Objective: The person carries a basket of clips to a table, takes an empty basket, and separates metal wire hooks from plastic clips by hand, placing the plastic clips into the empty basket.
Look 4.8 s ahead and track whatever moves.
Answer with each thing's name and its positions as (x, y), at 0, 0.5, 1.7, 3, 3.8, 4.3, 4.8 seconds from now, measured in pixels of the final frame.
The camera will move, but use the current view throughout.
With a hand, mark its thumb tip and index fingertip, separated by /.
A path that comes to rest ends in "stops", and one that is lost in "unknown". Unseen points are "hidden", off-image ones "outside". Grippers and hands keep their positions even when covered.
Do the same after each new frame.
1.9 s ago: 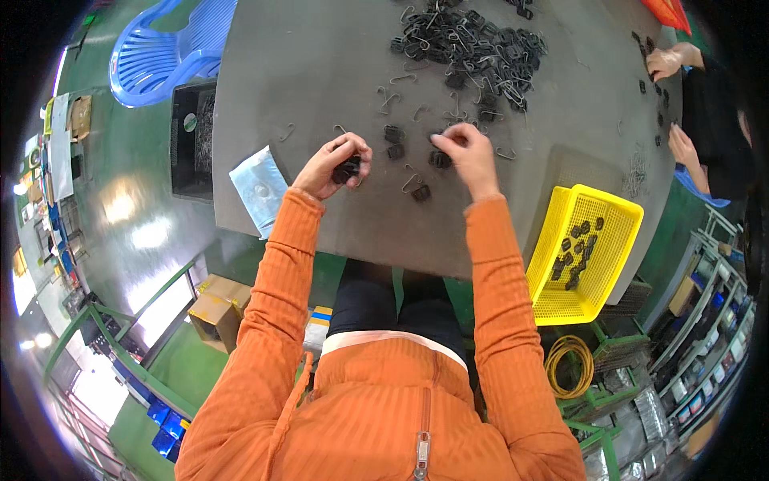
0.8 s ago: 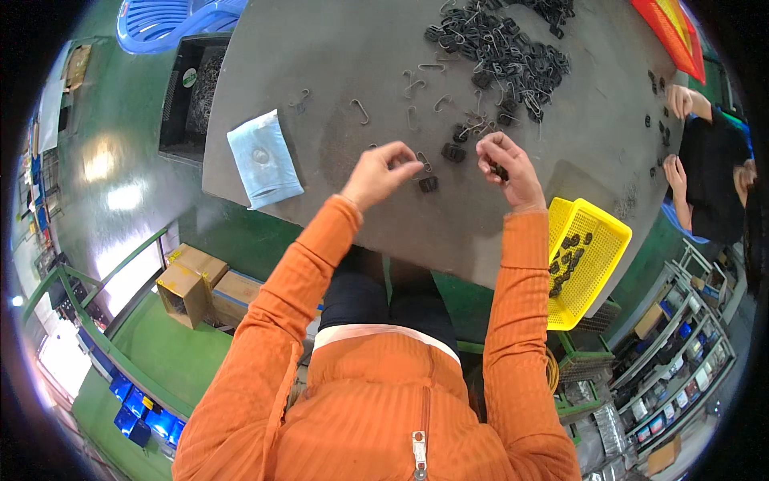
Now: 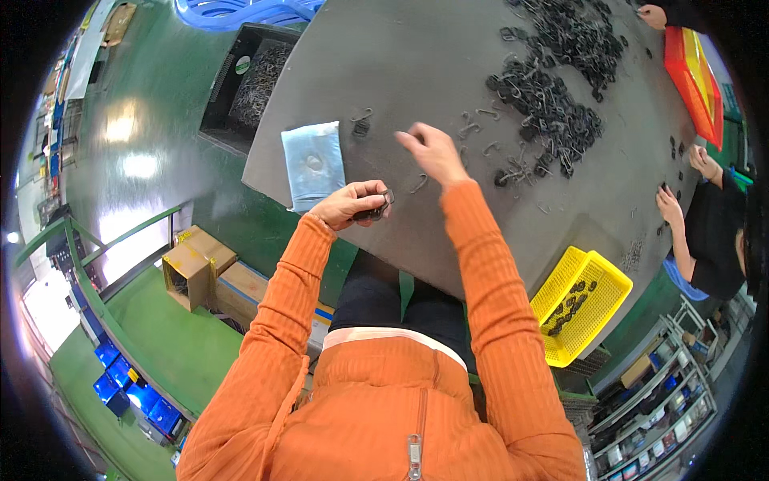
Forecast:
black plastic clip: (502, 178) (502, 178) (497, 173) (549, 217) (573, 277) hidden hidden
left hand: (382, 199)/(383, 201) (380, 195)/(387, 195) (403, 155)/(395, 142) (537, 213)/(549, 193) (520, 209)/(522, 202) (540, 203)/(556, 183) (480, 155)/(493, 143)
right hand: (403, 136)/(412, 143) (412, 151)/(415, 149) (488, 171)/(501, 171) (555, 214)/(553, 207) (578, 276)/(578, 268) (586, 302)/(593, 297) (536, 159)/(547, 157)

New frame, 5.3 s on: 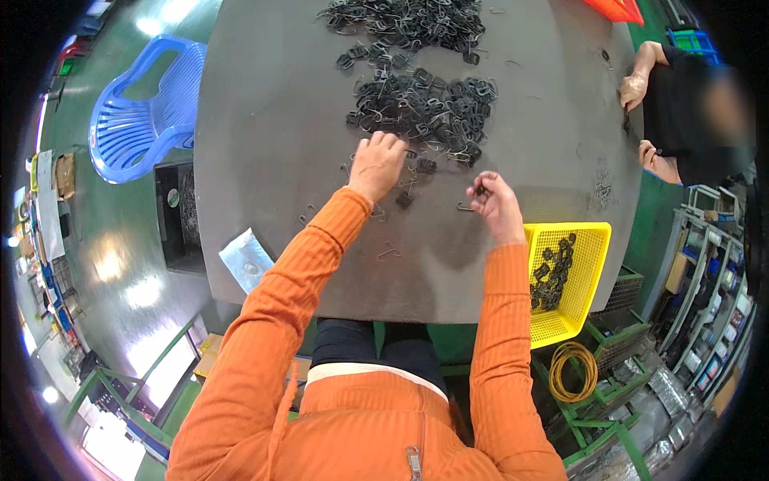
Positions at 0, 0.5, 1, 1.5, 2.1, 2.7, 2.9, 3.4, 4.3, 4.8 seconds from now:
black plastic clip: (425, 166) (425, 166) (425, 166) (425, 166) (459, 173) (467, 190) (478, 204) hidden hidden hidden
left hand: (403, 157)/(402, 148) (433, 133)/(427, 125) (399, 149)/(403, 151) (418, 163)/(413, 154) (395, 167)/(385, 175) (382, 181)/(371, 194) (388, 187)/(379, 200) (457, 231)/(448, 248) (484, 240)/(481, 234) (485, 225)/(486, 210)
right hand: (482, 176)/(480, 173) (487, 177)/(485, 173) (451, 145)/(461, 151) (470, 172)/(472, 171) (469, 178)/(474, 177) (464, 191)/(468, 197) (481, 205)/(485, 207) (539, 270)/(547, 256) (462, 219)/(465, 212) (449, 252)/(451, 245)

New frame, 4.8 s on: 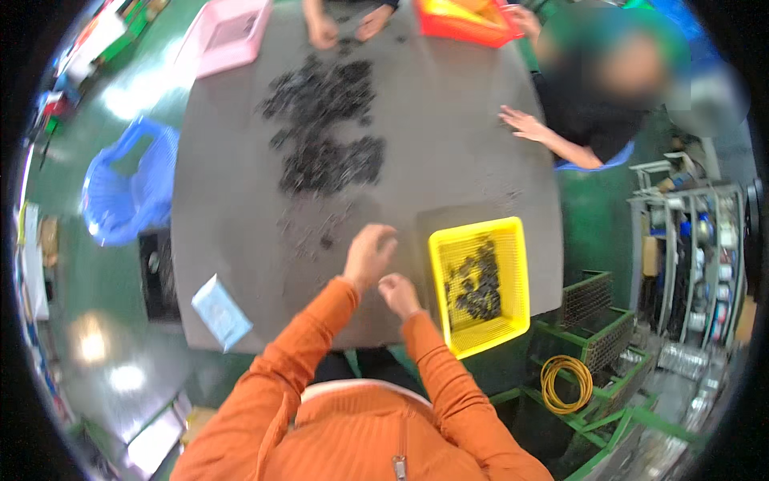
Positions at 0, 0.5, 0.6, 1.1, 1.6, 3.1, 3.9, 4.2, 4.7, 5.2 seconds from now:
black plastic clip: (326, 242) (322, 235) (324, 239) (347, 255) (399, 238) hidden hidden hidden hidden hidden
left hand: (391, 243)/(390, 232) (335, 242)/(324, 233) (334, 248)/(324, 239) (347, 251)/(346, 248) (392, 238)/(392, 219) (314, 228)/(304, 204) (309, 208)/(309, 184) (290, 208)/(289, 186) (318, 183)/(321, 169) (342, 183)/(343, 177)
right hand: (381, 281)/(383, 276) (385, 284)/(386, 282) (382, 285)/(384, 282) (367, 265)/(372, 247) (403, 242)/(404, 237) (423, 268)/(425, 259) (351, 150)/(358, 134) (356, 178)/(358, 168) (378, 181)/(383, 180) (384, 180)/(386, 182)

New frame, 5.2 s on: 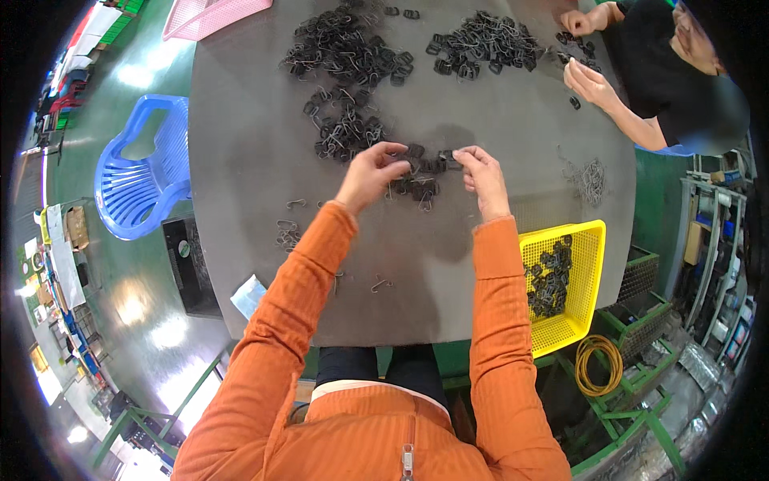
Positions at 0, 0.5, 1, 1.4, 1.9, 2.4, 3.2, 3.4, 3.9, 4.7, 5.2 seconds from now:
black plastic clip: hidden hidden hidden hidden hidden hidden (429, 190) (449, 196) hidden hidden hidden
left hand: (402, 163)/(402, 153) (381, 154)/(389, 157) (410, 155)/(406, 149) (407, 162)/(400, 159) (386, 168)/(383, 171) (535, 251)/(526, 237) (399, 152)/(399, 150) (384, 168)/(385, 163) (381, 162)/(387, 165) (392, 187)/(389, 186) (442, 200)/(433, 190)
right hand: (454, 157)/(456, 159) (489, 168)/(482, 164) (462, 161)/(461, 158) (431, 165)/(438, 159) (445, 168)/(448, 160) (528, 285)/(534, 278) (437, 190)/(441, 175) (457, 196)/(460, 185) (441, 187)/(443, 175) (470, 212)/(472, 214) (459, 234)/(460, 239)

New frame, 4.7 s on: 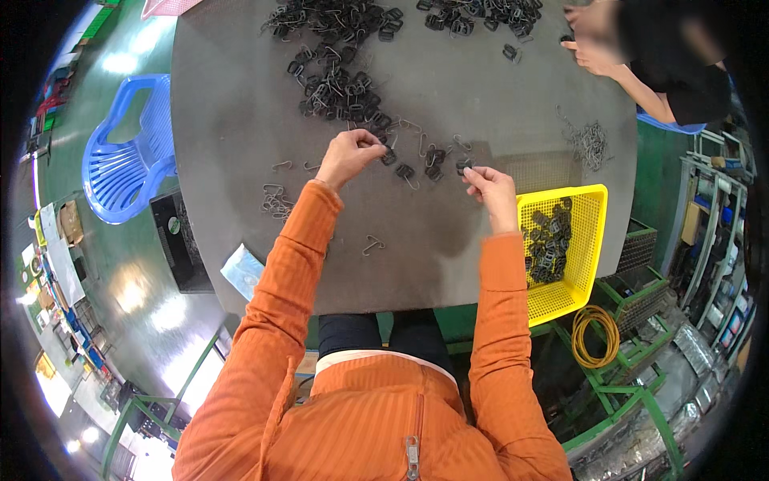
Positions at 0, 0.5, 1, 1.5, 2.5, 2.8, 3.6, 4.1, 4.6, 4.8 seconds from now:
black plastic clip: hidden hidden hidden hidden hidden hidden (392, 96) (422, 118) (448, 131) (459, 149)
left hand: (384, 144)/(380, 142) (437, 157)/(428, 147) (397, 142)/(393, 145) (362, 165)/(360, 168) (350, 125)/(355, 129) (360, 109)/(358, 105) (300, 113)/(312, 112) (370, 76)/(358, 75) (342, 108)/(333, 113) (341, 113)/(334, 124)
right hand: (467, 170)/(469, 172) (456, 193)/(456, 198) (477, 175)/(465, 182) (435, 165)/(442, 167) (411, 160)/(426, 158) (423, 156)/(426, 158) (400, 95)/(412, 89) (436, 114)/(441, 119) (455, 132)/(459, 138) (467, 148)/(469, 153)

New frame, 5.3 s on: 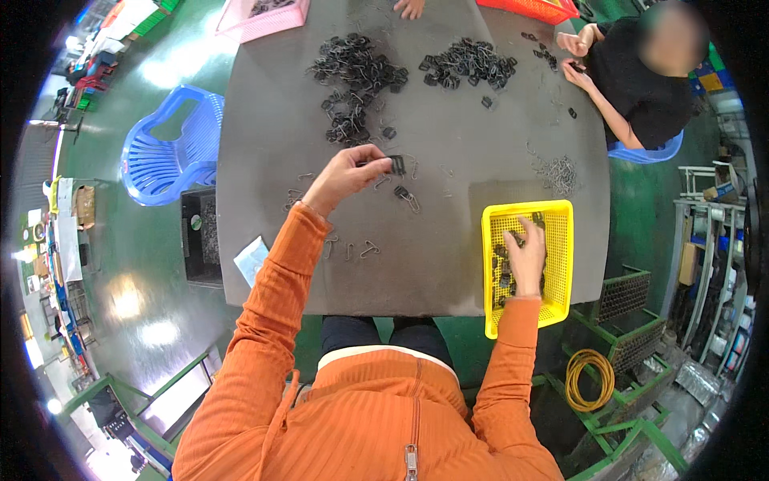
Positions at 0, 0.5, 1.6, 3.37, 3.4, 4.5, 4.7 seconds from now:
left hand: (390, 163)/(385, 170) (396, 178)/(401, 176) (368, 150)/(361, 152) (494, 214)/(491, 203) (470, 200)/(466, 192) (387, 199)/(381, 198) (383, 200)/(379, 201)
right hand: (504, 235)/(514, 220) (420, 183)/(415, 183) (391, 138)/(398, 132) (542, 250)/(549, 244) (531, 240)/(537, 234) (406, 193)/(408, 189) (401, 194)/(406, 192)

